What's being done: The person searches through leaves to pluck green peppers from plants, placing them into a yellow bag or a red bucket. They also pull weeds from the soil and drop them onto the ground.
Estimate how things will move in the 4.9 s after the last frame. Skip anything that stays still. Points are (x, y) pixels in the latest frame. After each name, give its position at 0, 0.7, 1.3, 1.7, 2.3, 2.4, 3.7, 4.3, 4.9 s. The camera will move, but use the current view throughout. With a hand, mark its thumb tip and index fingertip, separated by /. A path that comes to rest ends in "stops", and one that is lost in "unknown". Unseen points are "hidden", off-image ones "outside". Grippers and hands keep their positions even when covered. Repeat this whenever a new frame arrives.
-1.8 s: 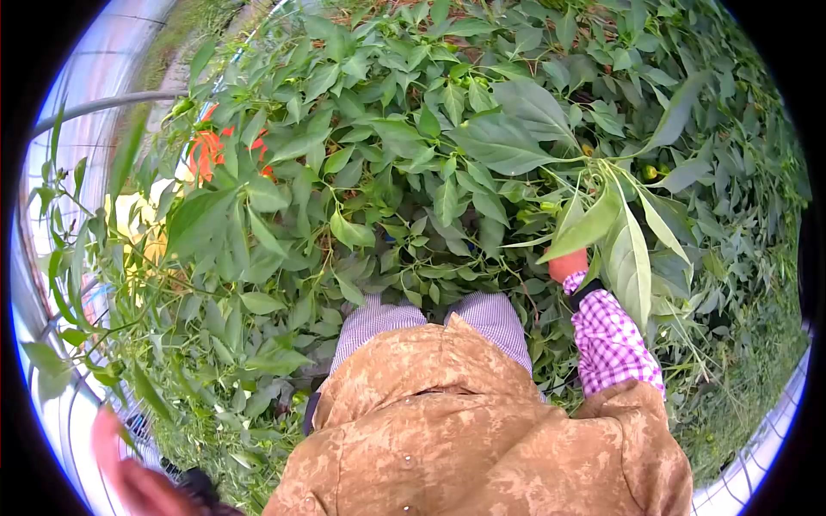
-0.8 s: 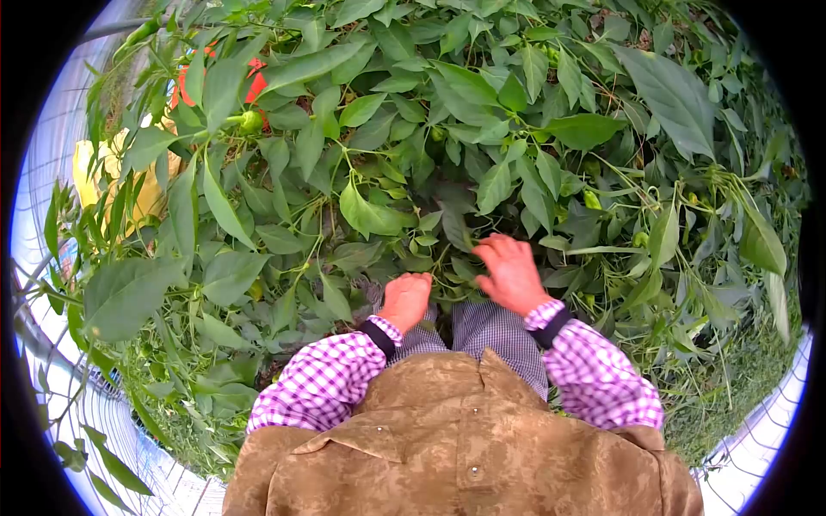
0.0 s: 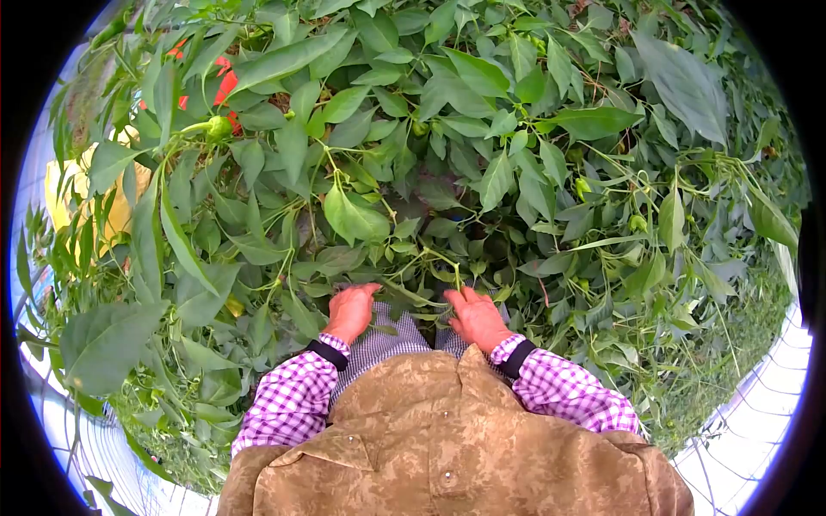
slender green pepper: hidden hidden hidden hidden hidden hidden hidden (514, 296) (488, 251)
left hand: (366, 297)/(376, 284) (373, 289)/(382, 274) (361, 300)/(374, 277) (361, 294)/(374, 274) (371, 299)/(384, 276) (375, 297)/(386, 277) (503, 292)/(505, 274) (532, 272)/(519, 274) (495, 239)/(492, 237)
right hand: (452, 320)/(451, 294) (482, 279)/(488, 262) (555, 289)/(555, 277) (559, 285)/(561, 276) (491, 259)/(499, 240) (492, 262)/(500, 244) (516, 292)/(518, 277) (505, 281)/(506, 271) (590, 180)/(591, 178)

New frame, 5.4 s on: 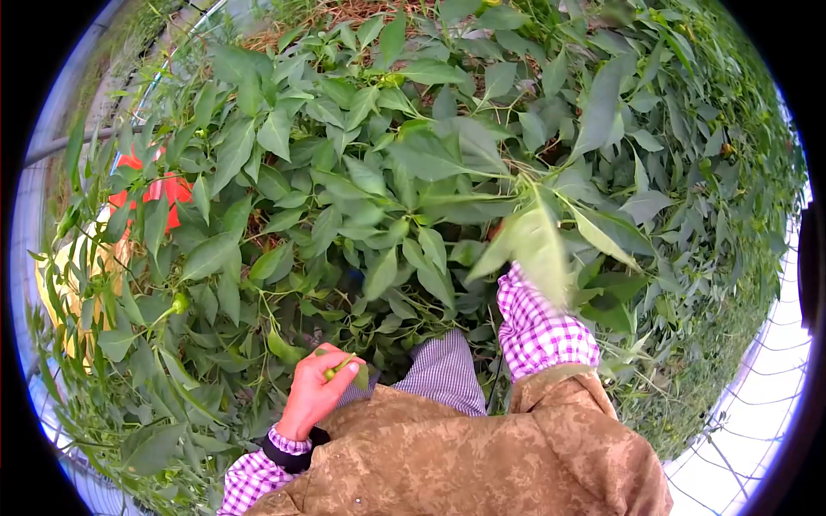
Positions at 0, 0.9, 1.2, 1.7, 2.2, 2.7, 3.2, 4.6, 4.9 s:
slender green pepper: (356, 374) (428, 382) (422, 380) (384, 416) (315, 412) (266, 418) (250, 461) hidden hidden
large light green pepper: hidden (557, 238) (527, 272) (437, 359) (348, 366) (310, 401) (282, 435) hidden outside
left hand: (355, 365)/(359, 358) (434, 370)/(435, 363) (427, 365)/(430, 359) (428, 380)/(436, 364) (334, 372)/(347, 353) (306, 409)/(307, 394) (282, 453)/(279, 437) unknown
right hand: (500, 210)/(506, 204) (530, 245)/(536, 240) (522, 276)/(528, 271) (435, 398)/(456, 376) (479, 472)/(479, 467) (518, 490)/(515, 492) (544, 497)/(539, 502) unknown

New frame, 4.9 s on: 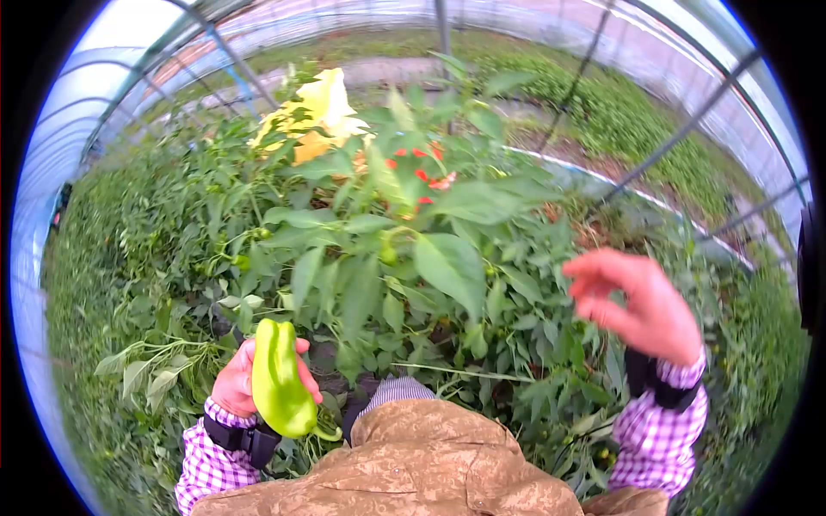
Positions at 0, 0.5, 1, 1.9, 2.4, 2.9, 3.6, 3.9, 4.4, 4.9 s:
slender green pepper: hidden (210, 201) (231, 122) hidden hidden hidden hidden hidden hidden hidden
large light green pepper: (281, 378) (201, 150) (229, 112) hidden hidden hidden hidden hidden hidden hidden
left hand: (259, 375)/(303, 339) (185, 161)/(194, 146) (210, 86)/(213, 91) (240, 163)/(258, 179) (508, 408)/(518, 408) (541, 350)/(556, 347) (538, 408)/(577, 408) (515, 481)/(532, 494) (489, 509)/(496, 514) (489, 405)/(507, 397)
right hand: (581, 306)/(574, 272) (569, 360)/(569, 340) (552, 364)/(555, 350) (605, 389)/(609, 379) (537, 430)/(540, 425) (558, 478)/(571, 474) (499, 500)/(501, 497) (497, 499)/(504, 494) (532, 459)/(530, 459) (524, 487)/(524, 489)

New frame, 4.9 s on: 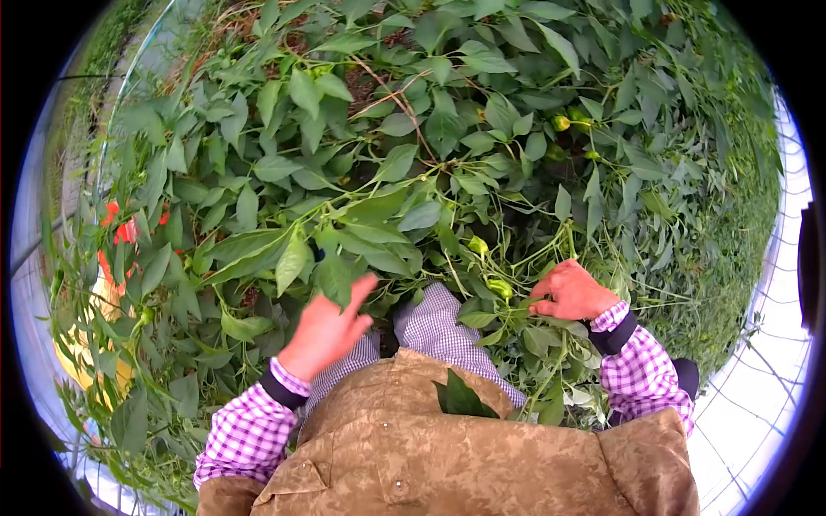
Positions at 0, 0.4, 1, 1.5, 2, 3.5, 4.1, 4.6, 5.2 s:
large green pepper with curved stem: hidden hidden hidden hidden hidden hidden hidden (449, 176) (312, 282)
left hand: (363, 322)/(366, 280) (350, 206)/(342, 154) (370, 356)/(376, 294) (254, 287)/(246, 263) (449, 235)/(454, 227) (456, 194)/(457, 199) (462, 190)/(453, 204) (437, 219)/(425, 196) (309, 268)/(314, 252)
right hand: (533, 306)/(537, 298) (432, 257)/(414, 236) (504, 251)/(480, 193) (520, 247)/(498, 200) (515, 241)/(494, 193) (471, 217)/(470, 201) (470, 209)/(471, 201) (469, 182)/(466, 169) (357, 186)/(355, 185)

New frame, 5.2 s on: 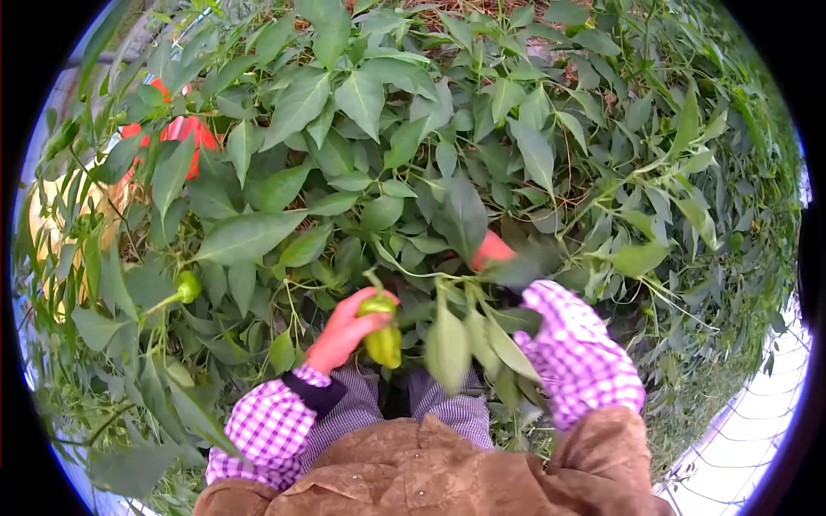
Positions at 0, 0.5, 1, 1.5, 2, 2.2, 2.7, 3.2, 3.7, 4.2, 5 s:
large green pepper with curved stem: (381, 330) (286, 347) (311, 357) (316, 370) (386, 322) (334, 347) (99, 419) hidden hidden hidden hidden
small wrinkled green pepper: hidden hidden (451, 296) (470, 305) (446, 321) (494, 273) outside hidden hidden hidden hidden
left hand: (387, 316)/(395, 298) (277, 320)/(299, 308) (312, 326)/(338, 304) (331, 342)/(352, 309) (403, 284)/(430, 287) (334, 321)/(381, 294) (66, 431)/(56, 341) unknown
right hand: (451, 243)/(445, 239) (458, 241)/(455, 238) (515, 237)/(512, 260) (499, 236)/(489, 251) (459, 303)/(467, 307) (559, 296)/(547, 290) (572, 133)/(571, 68) (541, 231)/(540, 202) (534, 215)/(529, 181) (541, 256)/(541, 236) (531, 269)/(527, 247)

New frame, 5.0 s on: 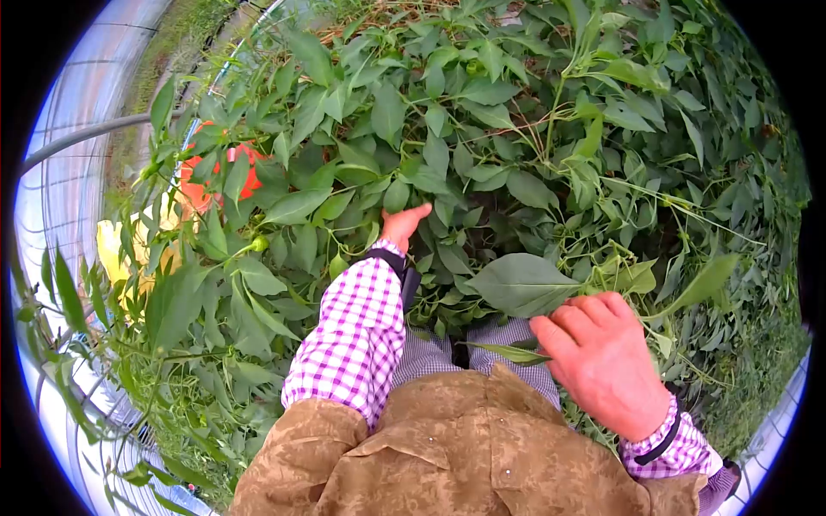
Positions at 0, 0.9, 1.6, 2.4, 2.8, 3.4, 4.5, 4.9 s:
left hand: (425, 199)/(402, 195) (370, 196)/(384, 201) (414, 220)/(417, 209) (410, 225)/(413, 210) (414, 202)/(413, 188) (498, 213)/(498, 199) (462, 131)/(463, 138) (439, 209)/(451, 204)
right hand: (558, 353)/(549, 321) (528, 262)/(532, 256) (512, 334)/(513, 305) (539, 283)/(546, 259) (620, 194)/(620, 186) (671, 226)/(673, 208) (666, 227)/(669, 222) (665, 224)/(666, 219)

